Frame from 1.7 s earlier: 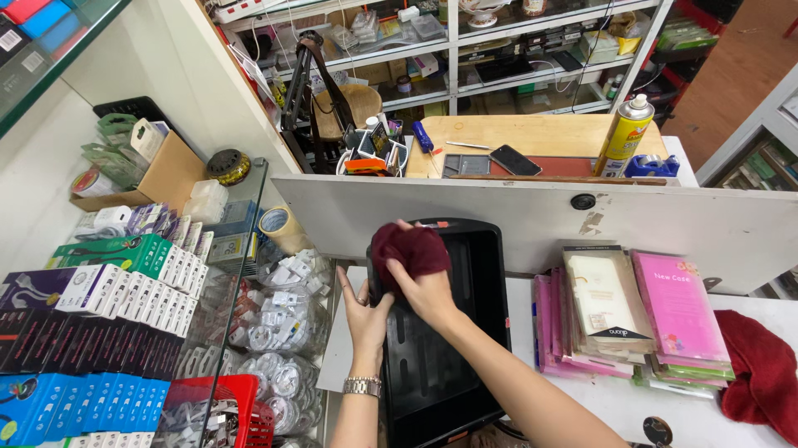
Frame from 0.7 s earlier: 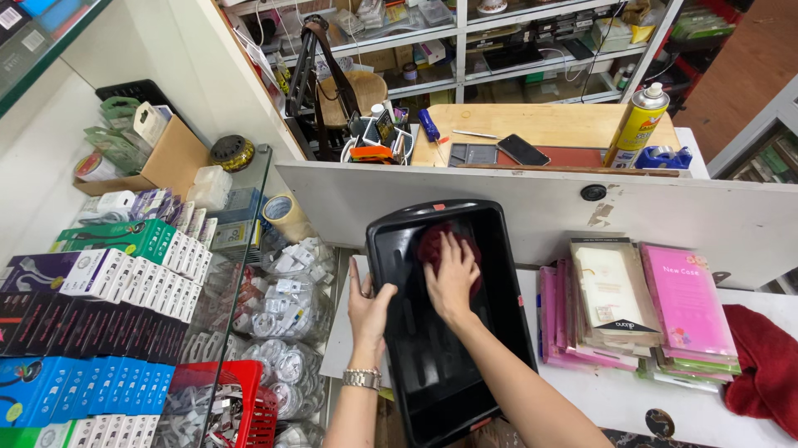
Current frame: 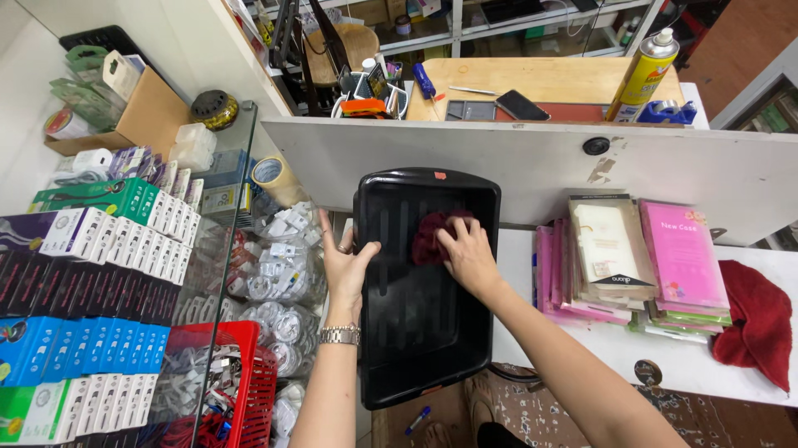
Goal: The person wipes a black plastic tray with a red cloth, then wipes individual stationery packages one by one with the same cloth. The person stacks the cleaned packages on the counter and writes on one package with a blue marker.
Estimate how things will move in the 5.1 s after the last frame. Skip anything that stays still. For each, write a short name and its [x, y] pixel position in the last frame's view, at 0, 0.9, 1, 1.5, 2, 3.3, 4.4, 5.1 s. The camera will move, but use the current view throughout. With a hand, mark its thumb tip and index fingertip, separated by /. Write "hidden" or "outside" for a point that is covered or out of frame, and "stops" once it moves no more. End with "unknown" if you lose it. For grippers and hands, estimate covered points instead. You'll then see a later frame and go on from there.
black plastic tray: [424, 286] [427, 282] [431, 285] [438, 318] [438, 295] [455, 321] [436, 297] [428, 282]
dark maroon cloth: [439, 236] [406, 291] [436, 268] [507, 273] [529, 275] [462, 297] [556, 352] [573, 347]
left hand: [376, 245]/[321, 211] [356, 260]/[315, 267] [363, 272]/[332, 287] [385, 269]/[356, 260] [401, 235]/[363, 224] [456, 266]/[464, 278] [427, 364]/[383, 386] [349, 284]/[327, 270]
right hand: [447, 260]/[436, 230] [410, 272]/[408, 271] [442, 245]/[422, 251] [521, 239]/[492, 251] [541, 242]/[515, 249] [492, 335]/[492, 295] [559, 330]/[564, 323] [488, 280]/[510, 257]

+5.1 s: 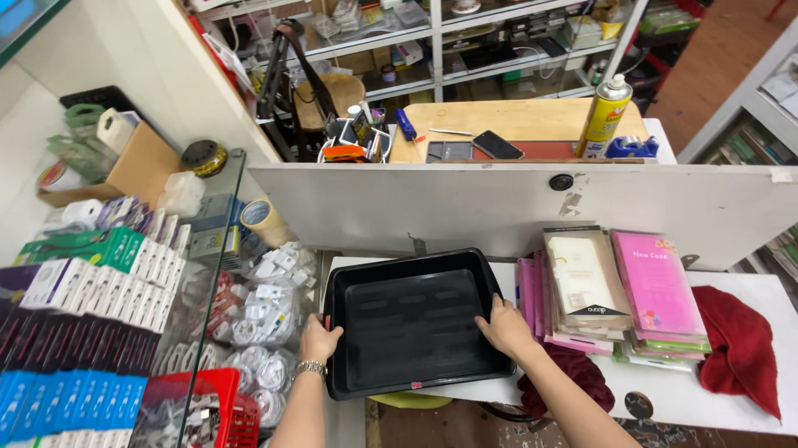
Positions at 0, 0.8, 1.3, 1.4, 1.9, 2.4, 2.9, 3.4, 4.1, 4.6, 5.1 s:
black plastic tray: [418, 324] [407, 298] stops
bright red cloth: [737, 346] [737, 346] [740, 342] [733, 343] [725, 339] [760, 336] [775, 347] outside [733, 278] [697, 282] [667, 248]
package stack topped by pink New Case box: [657, 290] [657, 290] [657, 290] [657, 290] [655, 297] [692, 297] [713, 302] [744, 297] stops
cream case package with black trim: [583, 276] [583, 276] [583, 276] [583, 276] [571, 284] [600, 289] [571, 290] [498, 287] [514, 282] [609, 290] [636, 323]
cream case package with black trim: hidden hidden hidden hidden hidden hidden [667, 286] [569, 296] [556, 295] stops
pile of pink case packages: [539, 305] [539, 305] [539, 305] [539, 305] [581, 349] [621, 352] [645, 354] [680, 340] stops
left hand: [339, 328]/[319, 314] [502, 265]/[492, 252] [527, 271]/[523, 279] [520, 270]/[519, 287] [523, 322]/[525, 313] [559, 313]/[559, 314] [589, 323]/[579, 324] [516, 326]/[509, 318] [513, 286]/[511, 287] [596, 291]/[589, 279] [636, 311]/[643, 313]
right hand: [477, 320]/[498, 295] [581, 254]/[577, 254] [726, 326]/[777, 308] [718, 333]/[758, 310] [723, 306]/[699, 311] [750, 308]/[721, 315] [764, 319]/[736, 319] outside [739, 263]/[725, 254] [690, 259]/[686, 250] [668, 242]/[674, 216]

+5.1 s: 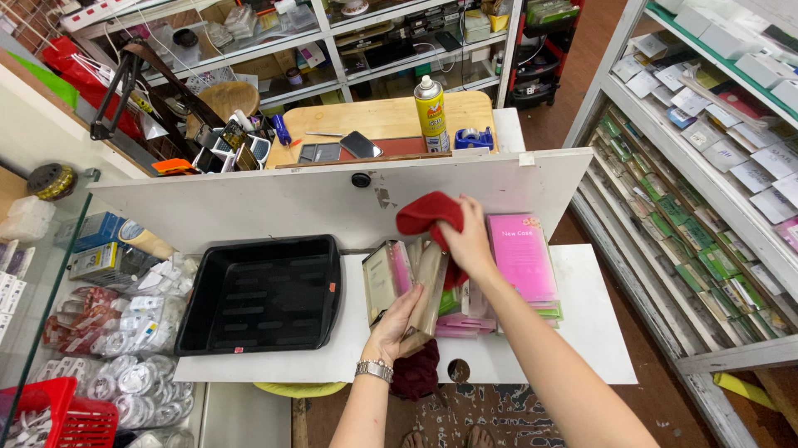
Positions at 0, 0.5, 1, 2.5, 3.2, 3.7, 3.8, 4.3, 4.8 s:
bright red cloth: [436, 227] [452, 245] [453, 249] [404, 260] [419, 272] [432, 265] [432, 266] [399, 291] [395, 266]
cream case package with black trim: [424, 296] [421, 290] [427, 294] [339, 263] [332, 265] [325, 270] stops
cream case package with black trim: [378, 281] [378, 281] [378, 281] [378, 281] [378, 281] [375, 270] [378, 272] [373, 285] [366, 270]
left hand: [418, 286]/[435, 287] [408, 285]/[418, 298] [405, 287]/[420, 283] [356, 282]/[341, 249] [359, 295]/[338, 266] [398, 288]/[375, 268] [405, 297]/[372, 275] [374, 294]/[364, 279] [356, 254]/[362, 258]
right hand: [442, 221]/[449, 197] [465, 221]/[441, 224] [448, 236]/[440, 233] [397, 270]/[403, 256] [424, 256]/[426, 254] [440, 245]/[438, 245] [441, 247]/[439, 248] [393, 275]/[408, 267] [380, 278]/[394, 249]

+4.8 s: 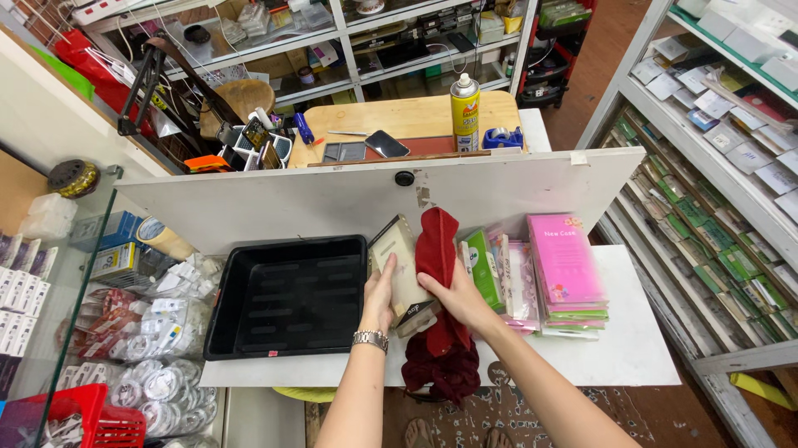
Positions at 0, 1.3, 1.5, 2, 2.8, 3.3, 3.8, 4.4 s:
bright red cloth: [438, 268] [419, 252] [464, 241] [459, 259] [424, 269] [478, 256] [495, 244] [448, 228]
cream case package with black trim: [401, 271] [400, 269] [423, 273] [414, 272] [401, 289] [387, 281] stops
pink case package with white back: hidden hidden hidden hidden hidden [427, 279] [425, 255] [430, 287]
left hand: [393, 255]/[393, 259] [393, 262]/[388, 249] [411, 260]/[409, 249] [392, 252]/[396, 248] [399, 274]/[388, 262] [418, 274]/[406, 240] [430, 251]/[426, 250] [420, 271]/[430, 254]
right hand: [425, 279]/[434, 250] [440, 268]/[439, 236] [461, 227]/[451, 226] [478, 239]/[460, 238] [421, 264]/[431, 243] [483, 237]/[486, 231] [497, 229]/[491, 230] [447, 206]/[455, 190]

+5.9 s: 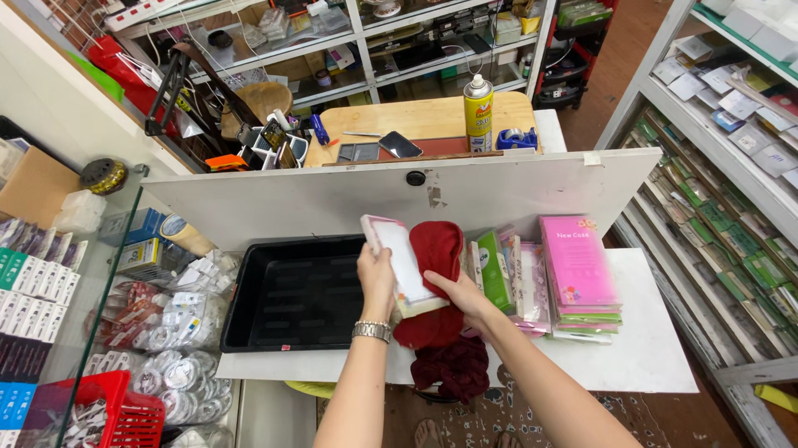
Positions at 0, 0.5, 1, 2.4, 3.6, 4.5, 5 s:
bright red cloth: [433, 280] [507, 276] [515, 273] [512, 267] [444, 258] [495, 228] [438, 259]
pink case package with white back: [401, 264] [410, 274] stops
clear package with off-white case: [456, 279] [456, 279] [449, 283] [452, 263] [469, 231] [459, 289] [418, 259]
left hand: [387, 250]/[386, 244] [414, 277]/[399, 248] [477, 291]/[446, 268] [449, 297]/[442, 295] [428, 268]/[429, 259] [450, 289]/[444, 265] [412, 249]/[416, 243]
right hand: [428, 272]/[433, 257] [509, 252]/[514, 243] [521, 247]/[521, 246] [512, 253]/[510, 246] [448, 270]/[457, 249] [484, 221]/[495, 213] [438, 276]/[445, 252]

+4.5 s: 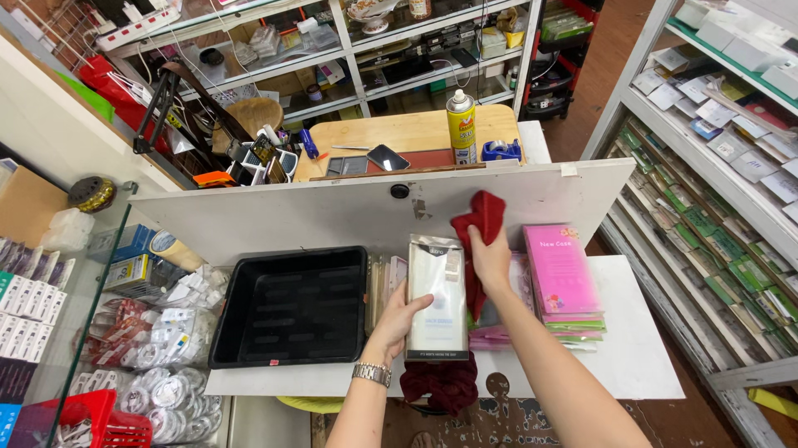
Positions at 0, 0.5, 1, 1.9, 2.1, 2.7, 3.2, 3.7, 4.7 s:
bright red cloth: [478, 236] [422, 267] [488, 253] [435, 254] [438, 256] [421, 255] [502, 243] [522, 263] [469, 233]
clear package with off-white case: [436, 296] [398, 268] [399, 281] stops
pink case package with white edge: [442, 276] [442, 276] [442, 276] [435, 275] [436, 263] [441, 256] [415, 274] [422, 282] [422, 282]
left hand: [432, 297]/[427, 273] [396, 258]/[400, 252] [405, 276]/[388, 256] [431, 305]/[428, 281] [425, 301]/[422, 279] [426, 292]/[422, 284] [409, 295]/[405, 285] [476, 316]/[460, 286] [442, 304]/[441, 294]
right hand: [467, 230]/[478, 222] [422, 284]/[430, 260] [489, 239]/[495, 231] [439, 255]/[446, 223] [429, 265]/[439, 234] [429, 270]/[440, 238] [518, 224]/[523, 216] [548, 237]/[546, 232] [471, 228]/[486, 201]

